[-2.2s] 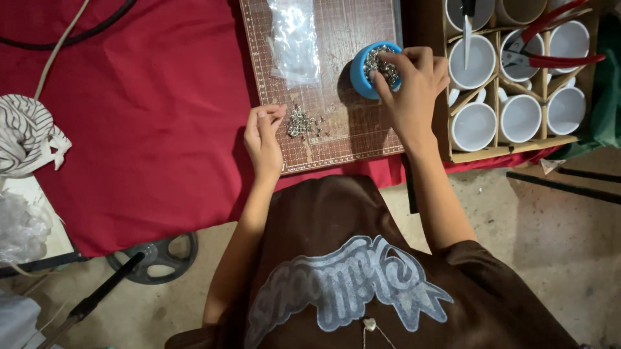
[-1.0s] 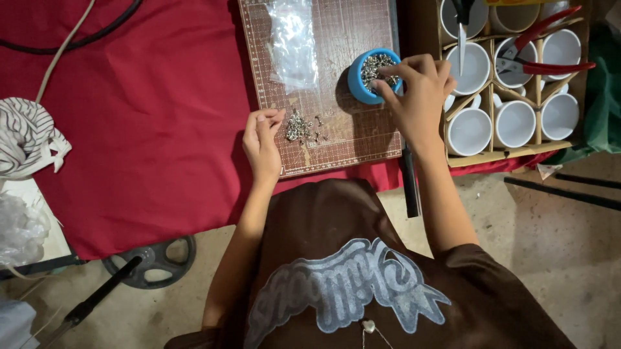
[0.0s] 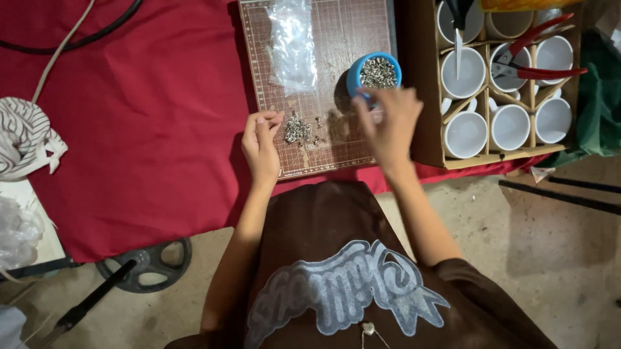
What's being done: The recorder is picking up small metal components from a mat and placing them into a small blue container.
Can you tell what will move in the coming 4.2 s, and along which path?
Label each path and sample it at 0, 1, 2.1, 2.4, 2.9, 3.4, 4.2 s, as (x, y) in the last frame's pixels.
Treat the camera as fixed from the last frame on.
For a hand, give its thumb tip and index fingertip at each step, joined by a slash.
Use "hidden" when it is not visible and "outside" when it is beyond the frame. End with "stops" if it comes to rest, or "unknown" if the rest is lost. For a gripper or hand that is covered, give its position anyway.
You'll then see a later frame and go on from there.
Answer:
right hand: (354, 101)/(360, 92) (392, 78)/(397, 76) (372, 86)/(375, 75) (373, 83)/(377, 77) (373, 97)/(375, 95) (346, 114)/(349, 106) (380, 86)/(386, 79)

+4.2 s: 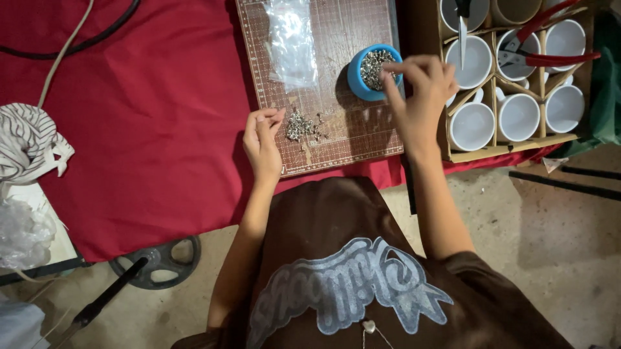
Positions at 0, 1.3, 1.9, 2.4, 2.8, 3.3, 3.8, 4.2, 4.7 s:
right hand: (378, 79)/(385, 72) (377, 73)/(380, 65) (350, 106)/(349, 97) (372, 82)/(374, 75) (365, 94)/(372, 89) (340, 128)/(344, 126) (392, 119)/(395, 120) (361, 138)/(364, 121) (353, 148)/(358, 118)

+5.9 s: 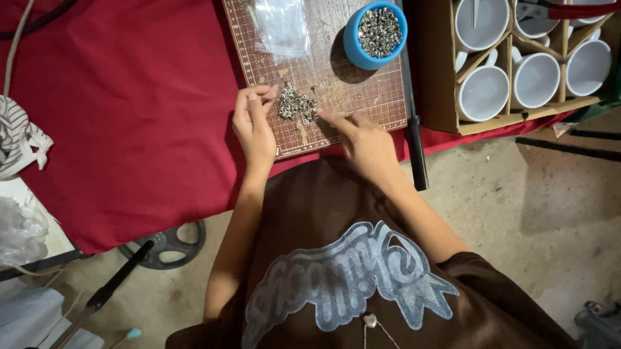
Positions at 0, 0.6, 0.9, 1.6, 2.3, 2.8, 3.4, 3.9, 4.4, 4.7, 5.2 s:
left hand: (253, 94)/(268, 91) (251, 94)/(267, 90) (265, 97)/(268, 87) (316, 100)/(316, 90) (311, 96)/(303, 73) (306, 94)/(299, 70) (330, 115)/(314, 77) (307, 91)/(308, 73) (307, 95)/(311, 79) stops
right hand: (343, 134)/(322, 108) (332, 141)/(319, 112) (339, 124)/(338, 105) (356, 93)/(357, 89) (383, 35)/(389, 34) (353, 73)/(354, 63) (380, 40)/(387, 32) (325, 110)/(327, 102) (378, 41)/(384, 27) (378, 41)/(383, 34) (394, 18)/(397, 18)

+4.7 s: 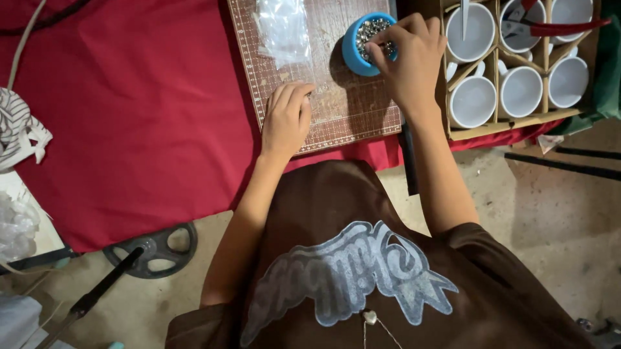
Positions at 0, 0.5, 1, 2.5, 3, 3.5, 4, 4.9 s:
left hand: (306, 99)/(310, 87) (305, 99)/(308, 87) (298, 97)/(283, 65) (306, 101)/(302, 78) (306, 101)/(303, 78) (299, 99)/(298, 80) (302, 99)/(300, 81) (304, 100)/(304, 84)
right hand: (373, 50)/(378, 44) (387, 29)/(391, 29) (317, 106)/(322, 104) (372, 55)/(377, 50) (370, 52)/(376, 47) (362, 54)/(364, 51) (331, 92)/(331, 81) (375, 61)/(378, 58)

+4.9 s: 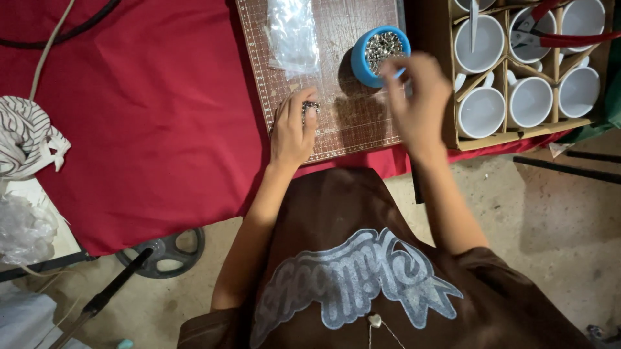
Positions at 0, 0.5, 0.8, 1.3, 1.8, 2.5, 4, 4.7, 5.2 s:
pile of small metal rivets: (308, 111) (308, 111) (308, 111) (308, 111) (308, 111) hidden (296, 122) (316, 118) (316, 108)
left hand: (312, 106)/(312, 90) (312, 107)/(312, 88) (311, 105)/(312, 90) (271, 109)/(279, 80) (306, 144)/(280, 97) (258, 137)/(248, 113) (287, 132)/(271, 92) (298, 116)/(262, 83) (312, 110)/(276, 79)
right hand: (383, 69)/(386, 66) (366, 85)/(366, 76) (384, 65)/(389, 44) (386, 57)/(395, 54) (329, 117)/(328, 100) (275, 136)/(269, 115) (309, 117)/(300, 94) (403, 126)/(384, 93) (335, 103)/(329, 71)

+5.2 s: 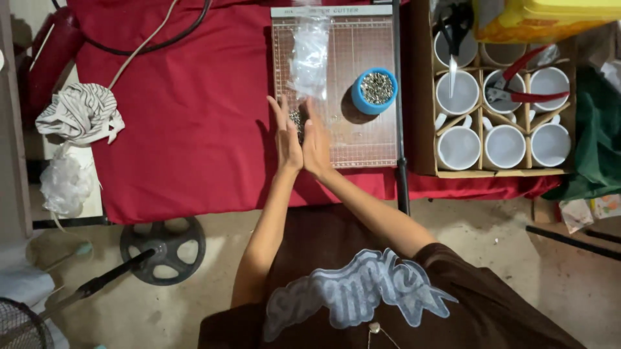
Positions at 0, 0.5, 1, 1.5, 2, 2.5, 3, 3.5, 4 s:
small metal rivet: hidden hidden hidden hidden hidden (383, 70) (330, 117) (338, 112) (338, 112)
left hand: (289, 120)/(266, 96) (260, 120)/(246, 89) (321, 140)/(304, 106) (309, 127)/(307, 123) (310, 124)/(308, 117) (301, 115)/(297, 95) (294, 106)/(281, 86) (294, 112)/(290, 94) (314, 114)/(310, 92)
right hand: (310, 120)/(310, 97) (347, 120)/(344, 95) (397, 90)/(393, 82) (385, 89)/(385, 76) (374, 93)/(377, 82) (383, 76)/(386, 74) (335, 121)/(337, 117) (381, 81)/(387, 72) (386, 80)/(392, 79)

